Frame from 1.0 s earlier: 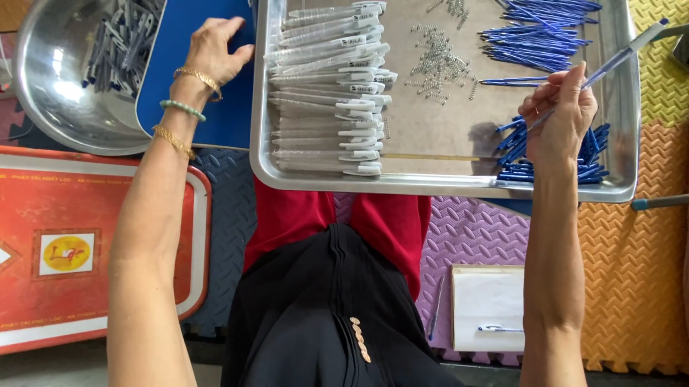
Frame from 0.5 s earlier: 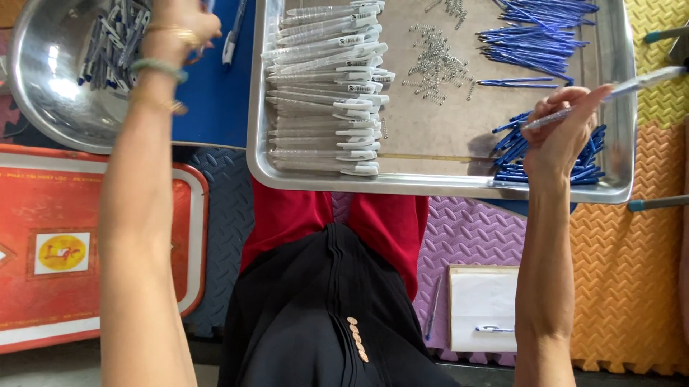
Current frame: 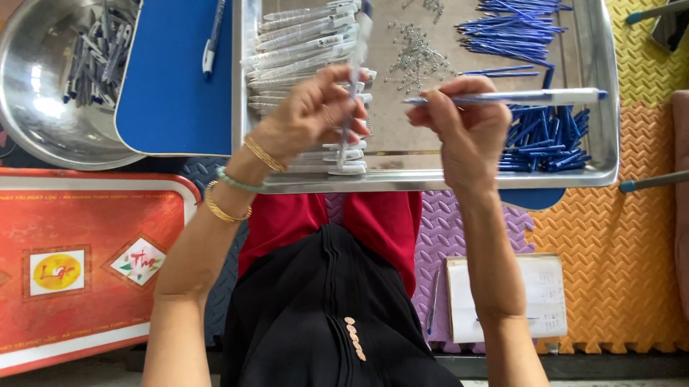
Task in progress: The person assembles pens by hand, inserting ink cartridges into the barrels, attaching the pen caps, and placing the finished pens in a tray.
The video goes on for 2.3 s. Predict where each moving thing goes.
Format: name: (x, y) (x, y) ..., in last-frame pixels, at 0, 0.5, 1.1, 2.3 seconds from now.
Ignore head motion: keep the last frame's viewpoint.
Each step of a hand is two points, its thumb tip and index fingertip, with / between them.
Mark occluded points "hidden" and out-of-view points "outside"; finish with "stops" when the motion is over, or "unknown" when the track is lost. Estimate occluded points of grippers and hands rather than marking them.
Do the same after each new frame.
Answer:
blue and white pen: (508, 98) (484, 108) (458, 149) (578, 82)
white pen with blue refill: (354, 81) (378, 112) (382, 120) (382, 138)
left hand: (349, 104)/(363, 82) (380, 121)/(393, 101) (388, 126)/(394, 105) (390, 142)/(405, 102)
right hand: (430, 94)/(438, 90) (407, 100)/(418, 96) (394, 115)/(400, 117) (562, 93)/(551, 107)

